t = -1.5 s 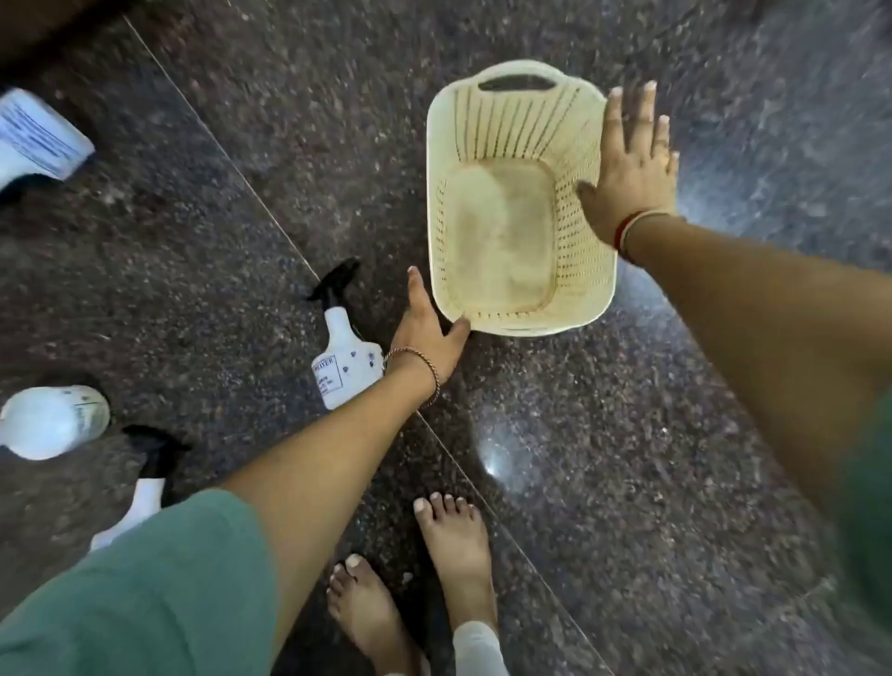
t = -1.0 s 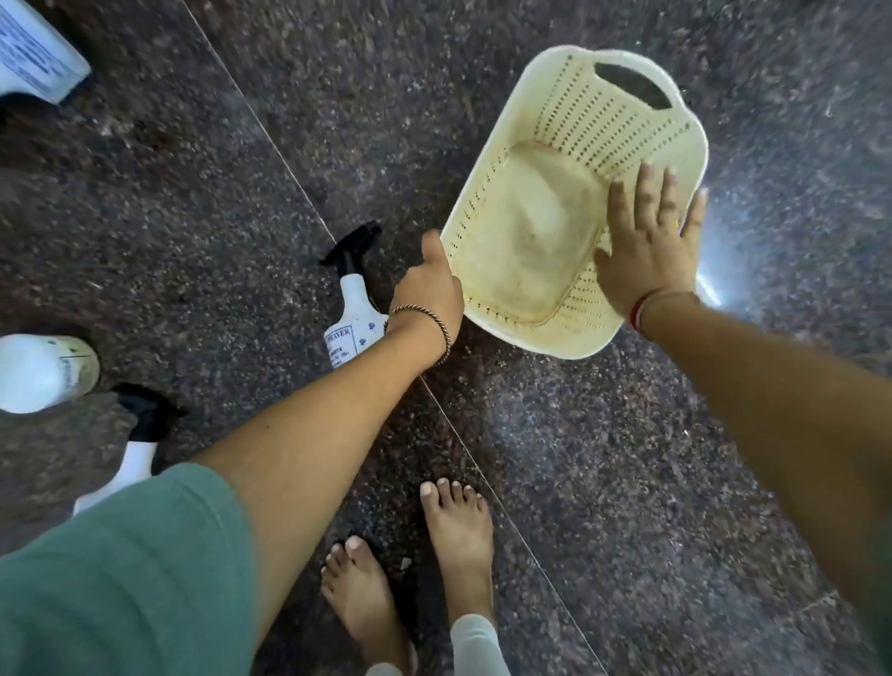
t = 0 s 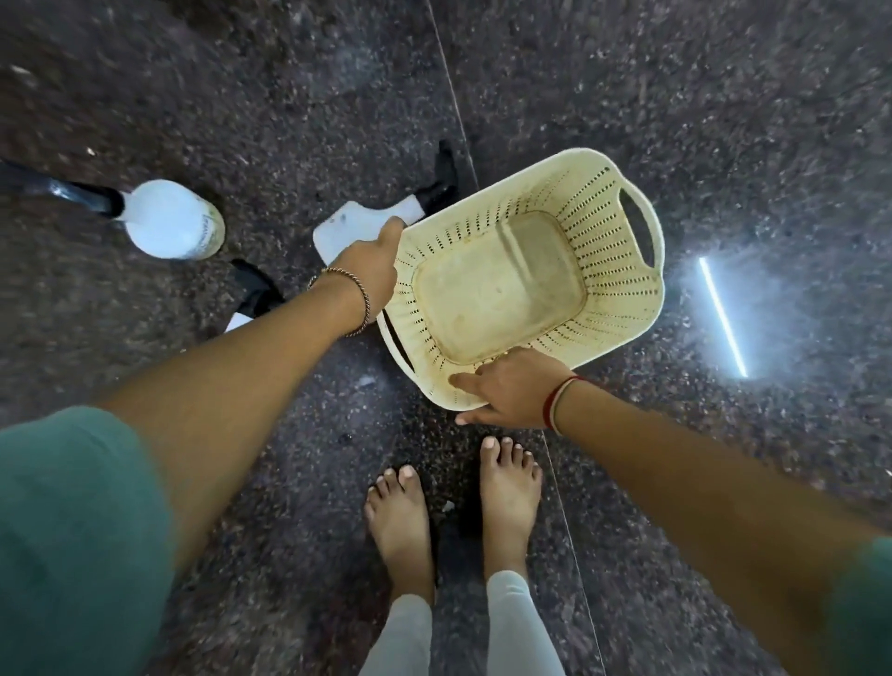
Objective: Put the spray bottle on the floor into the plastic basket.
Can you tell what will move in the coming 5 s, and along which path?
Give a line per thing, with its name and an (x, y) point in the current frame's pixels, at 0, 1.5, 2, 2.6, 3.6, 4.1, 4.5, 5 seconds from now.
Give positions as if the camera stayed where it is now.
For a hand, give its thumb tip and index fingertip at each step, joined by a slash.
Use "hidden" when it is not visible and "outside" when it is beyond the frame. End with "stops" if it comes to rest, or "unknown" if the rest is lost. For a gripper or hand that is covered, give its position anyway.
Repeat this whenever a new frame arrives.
cream plastic basket: (516, 279) (389, 313) (365, 310) stops
white spray bottle with black trigger: (240, 321) (240, 321) (203, 397) (68, 356) (347, 357) (340, 352) (328, 353) (310, 354)
white spray bottle with black trigger: (365, 226) (365, 226) (365, 226) (365, 226) (365, 226) (317, 175) stops
left hand: (379, 266)/(393, 231) (251, 271)/(220, 241) (250, 378)/(236, 355) (52, 347)/(29, 326) (338, 378)/(350, 354) (322, 374)/(351, 366) unknown
right hand: (453, 415)/(445, 369) (307, 461)/(325, 401) (263, 429)/(250, 345) (270, 423)/(246, 339) (359, 194)/(344, 179) (354, 168)/(357, 133) (345, 158)/(348, 101) (409, 321)/(396, 279)

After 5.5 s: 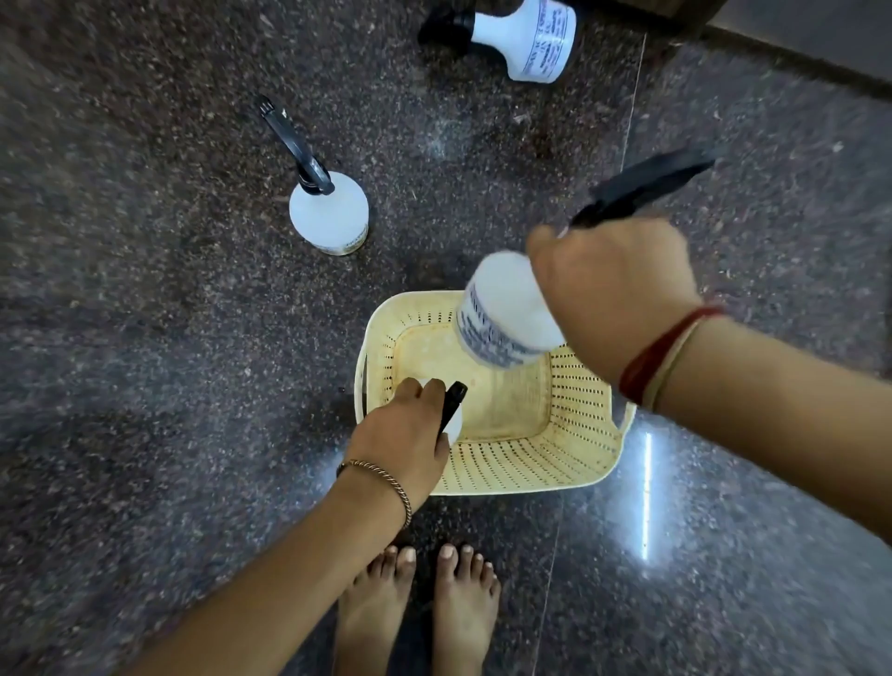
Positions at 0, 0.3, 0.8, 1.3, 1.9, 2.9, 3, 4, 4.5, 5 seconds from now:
white spray bottle with black trigger: (449, 418) (439, 418) (445, 418) (423, 420) stops
white spray bottle with black trigger: (516, 304) (480, 357) (451, 336) (455, 343) stops
white spray bottle with black trigger: (329, 210) (329, 210) (329, 210) (329, 210) (334, 205) (355, 220) (357, 220) (304, 193) (601, 426) (530, 415)
white spray bottle with black trigger: (527, 39) (527, 39) (527, 39) (527, 39) (527, 39) (527, 39) (537, 32) (670, 145) (670, 346) (600, 364)
left hand: (445, 418)/(438, 390) (445, 435)/(435, 408) (445, 426)/(434, 405) (460, 384)/(410, 347) (357, 156)/(310, 159) (359, 164)/(359, 172) (355, 164)/(358, 168) (312, 156)/(303, 168) (642, 421)/(627, 395) (588, 446)/(572, 428)
right hand: (463, 551)/(469, 520) (537, 354)/(497, 307) (491, 359)/(461, 302) (474, 391)/(430, 336) (588, 264)/(566, 255) (491, 69)/outside (494, 61)/outside (683, 129)/(709, 105) (670, 341)/(699, 320) (604, 367)/(618, 349)

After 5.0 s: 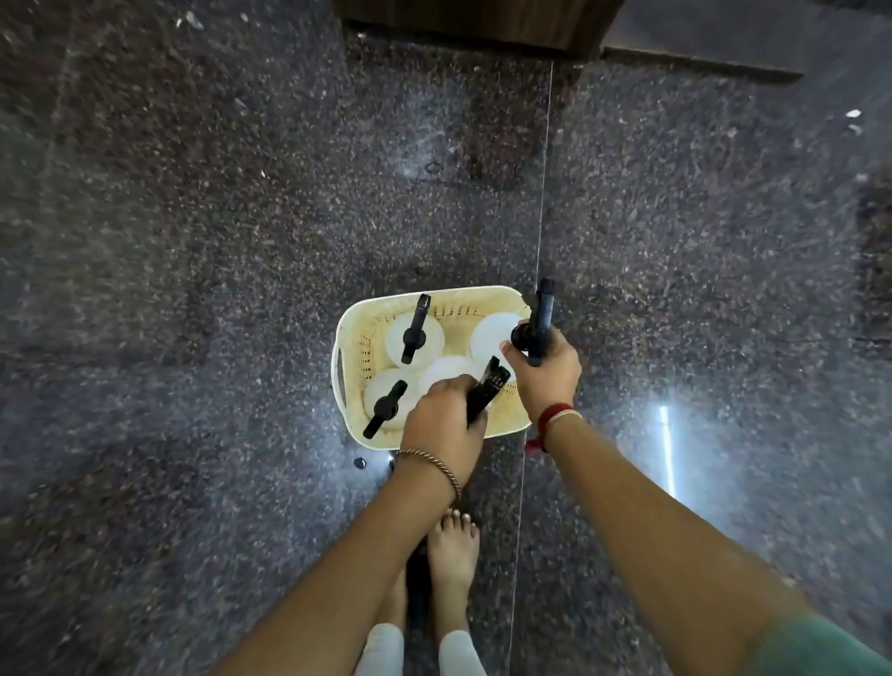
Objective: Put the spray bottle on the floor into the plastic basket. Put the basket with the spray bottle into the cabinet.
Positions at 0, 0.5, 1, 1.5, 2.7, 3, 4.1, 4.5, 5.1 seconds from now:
cream plastic basket: (436, 365) (436, 365) (436, 365) (436, 365) (436, 365) (436, 365) (438, 368) (447, 369) (538, 314)
white spray bottle with black trigger: (414, 339) (414, 339) (414, 339) (414, 339) (414, 339) (429, 343) outside stops
white spray bottle with black trigger: (500, 342) (488, 338) (483, 337) (480, 343) (484, 349) stops
left hand: (483, 398)/(477, 388) (468, 417)/(461, 403) (468, 403)/(462, 392) (482, 418)/(452, 390) (438, 335)/(405, 310) (415, 332)/(411, 325) unknown
right hand: (506, 344)/(518, 329) (493, 333)/(503, 322) (485, 335)/(497, 325) (501, 363)/(494, 322) (525, 324)/(541, 335) (533, 376)/(552, 363) (531, 379)/(528, 373) (543, 394)/(541, 384) (702, 374)/(680, 359)

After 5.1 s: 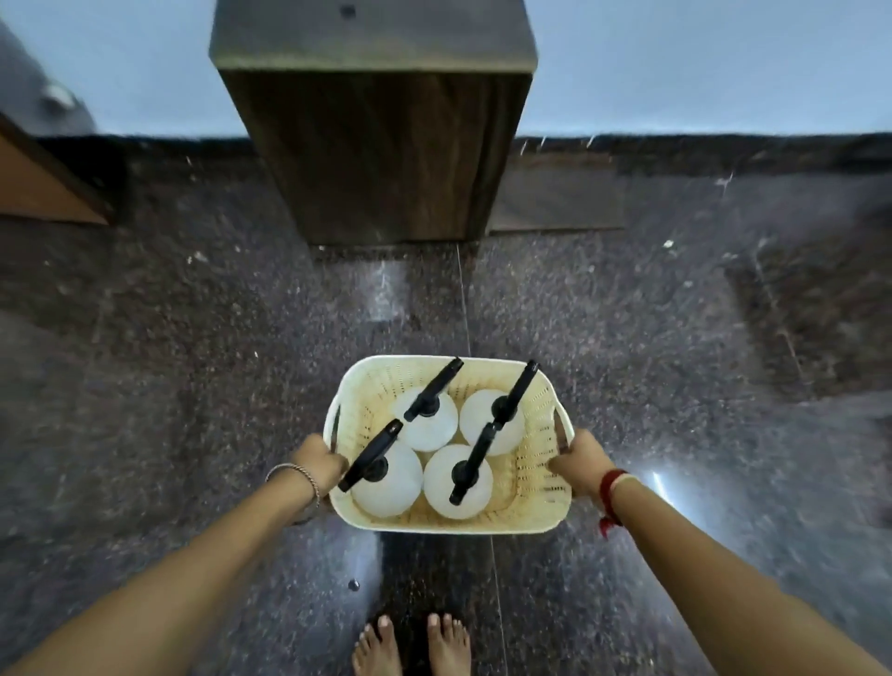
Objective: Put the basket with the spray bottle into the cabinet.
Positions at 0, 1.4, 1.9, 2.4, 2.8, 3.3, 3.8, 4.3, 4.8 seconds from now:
cream plastic basket: (447, 445) (588, 206) (624, 215) (628, 230) (637, 233) (598, 239) (476, 231) (405, 220) (394, 206)
dark wooden cabinet door: (383, 156) (383, 156) (383, 156) (375, 142) (380, 162) (313, 247) (290, 268) (248, 255) (248, 207)
left hand: (342, 465)/(345, 467) (493, 210)/(493, 215) (560, 131)/(553, 103) (516, 145)/(522, 120) (535, 155)/(526, 151) (465, 363)/(446, 338) (323, 332)/(290, 233) (232, 298)/(185, 240) (351, 206)/(285, 177)
right hand: (556, 463)/(544, 455) (665, 249)/(650, 237) (696, 252)/(685, 248) (697, 271)/(686, 265) (705, 277)/(694, 275) (673, 271)/(663, 267) (551, 257)/(539, 251) (477, 241)/(475, 237) (459, 222)/(454, 217)

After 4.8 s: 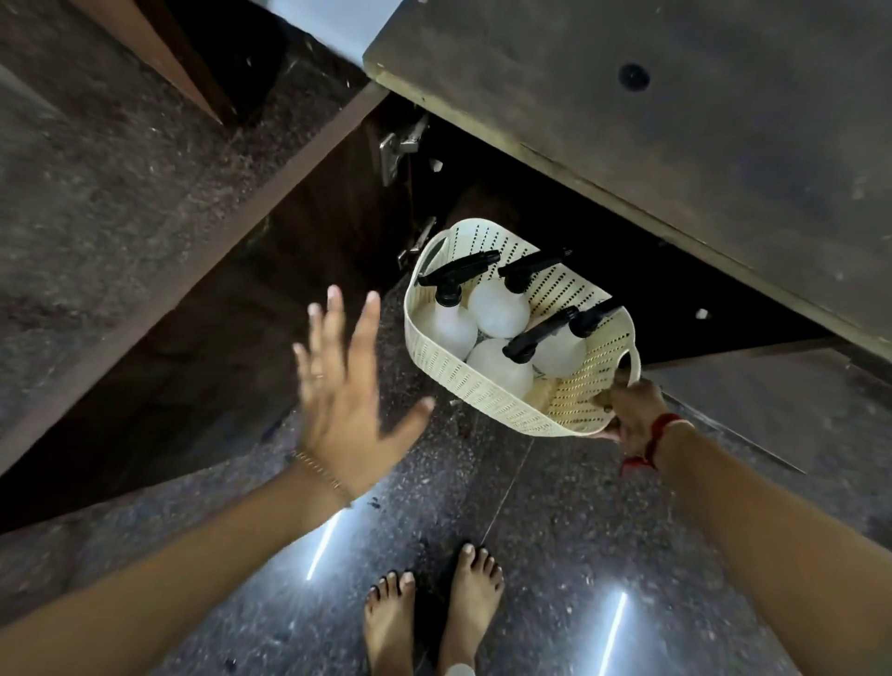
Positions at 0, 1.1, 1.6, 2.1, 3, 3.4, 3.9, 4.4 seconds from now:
cream plastic basket: (520, 332) (545, 247) (557, 221) (558, 222) (544, 230) stops
dark wooden cabinet door: (223, 355) (223, 355) (223, 355) (223, 355) (223, 355) (253, 321) (423, 346) (527, 281)
left hand: (436, 394)/(371, 293) (497, 307)/(492, 248) (515, 285)/(510, 217) (506, 295)/(500, 220) (147, 434)/(38, 295) (195, 470)/(156, 383) (502, 634)/(501, 505) (647, 444)/(652, 391)
right hand: (590, 406)/(590, 387) (604, 297)/(601, 281) (617, 266)/(615, 254) (592, 259)/(657, 239) (151, 312)/(58, 230) (177, 343)/(196, 342) (422, 389)/(354, 321) (597, 311)/(517, 270)

